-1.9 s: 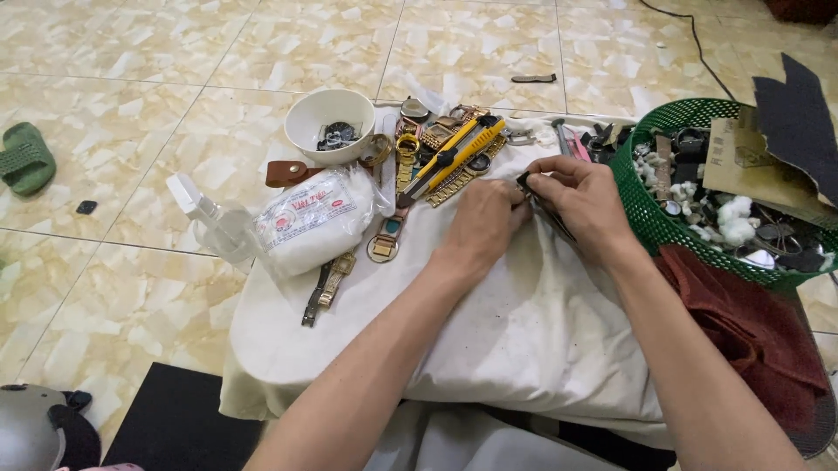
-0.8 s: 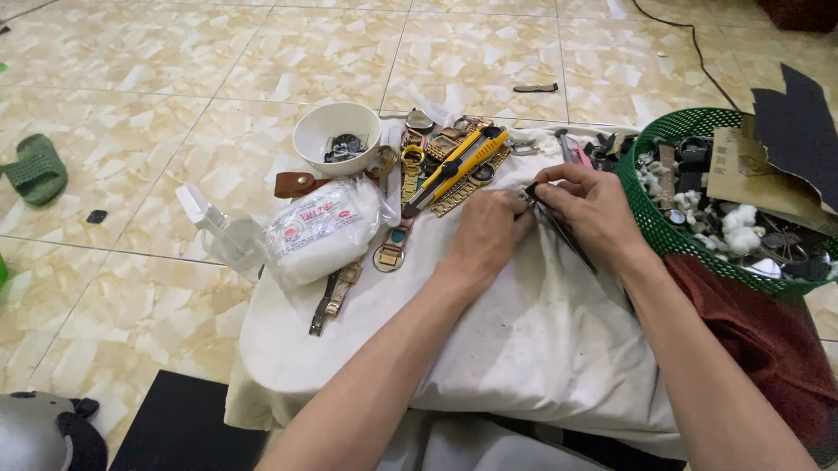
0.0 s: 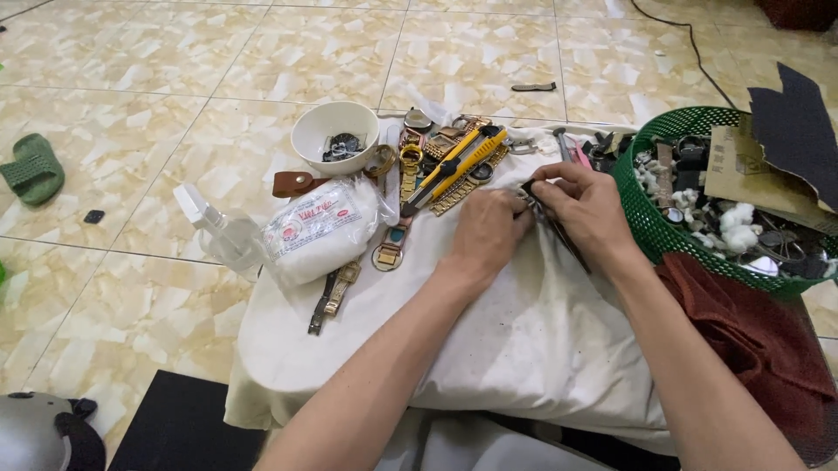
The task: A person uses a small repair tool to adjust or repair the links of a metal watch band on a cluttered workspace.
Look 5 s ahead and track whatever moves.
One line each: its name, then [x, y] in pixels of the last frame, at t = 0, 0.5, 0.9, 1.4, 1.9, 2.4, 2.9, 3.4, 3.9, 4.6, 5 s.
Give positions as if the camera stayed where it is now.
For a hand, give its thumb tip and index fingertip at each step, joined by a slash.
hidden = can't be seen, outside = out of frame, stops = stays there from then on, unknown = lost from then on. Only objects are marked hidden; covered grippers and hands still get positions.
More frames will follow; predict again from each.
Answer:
left hand: [527, 214]/[523, 226] [527, 210]/[524, 223] [527, 212]/[524, 225] [527, 212]/[527, 217] [523, 210]/[525, 218] [524, 205]/[522, 209] stops
right hand: [537, 191]/[531, 182] [536, 194]/[531, 183] [535, 187]/[528, 180] [533, 191]/[526, 183] [552, 190]/[549, 180] [537, 195]/[534, 188] [539, 186]/[537, 181] [546, 187]/[542, 183] [538, 183]/[535, 179] [537, 182]/[536, 178] [543, 181]/[541, 176]

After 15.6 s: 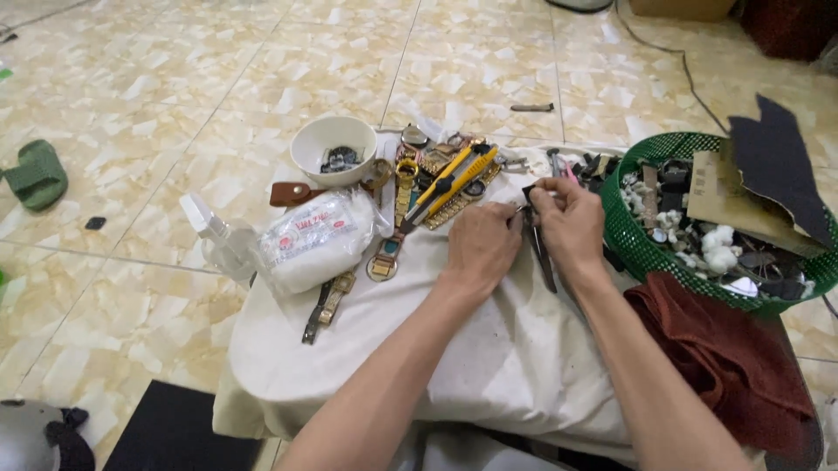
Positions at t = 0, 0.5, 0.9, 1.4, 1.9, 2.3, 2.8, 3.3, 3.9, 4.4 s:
right hand: [537, 193]/[533, 187] [535, 198]/[533, 191] [536, 196]/[533, 190] [533, 196]/[531, 188] [536, 195]/[532, 190] [533, 196]/[529, 191] [529, 198]/[524, 193] [527, 197]/[523, 192] [535, 196]/[529, 191] [554, 190]/[551, 186]

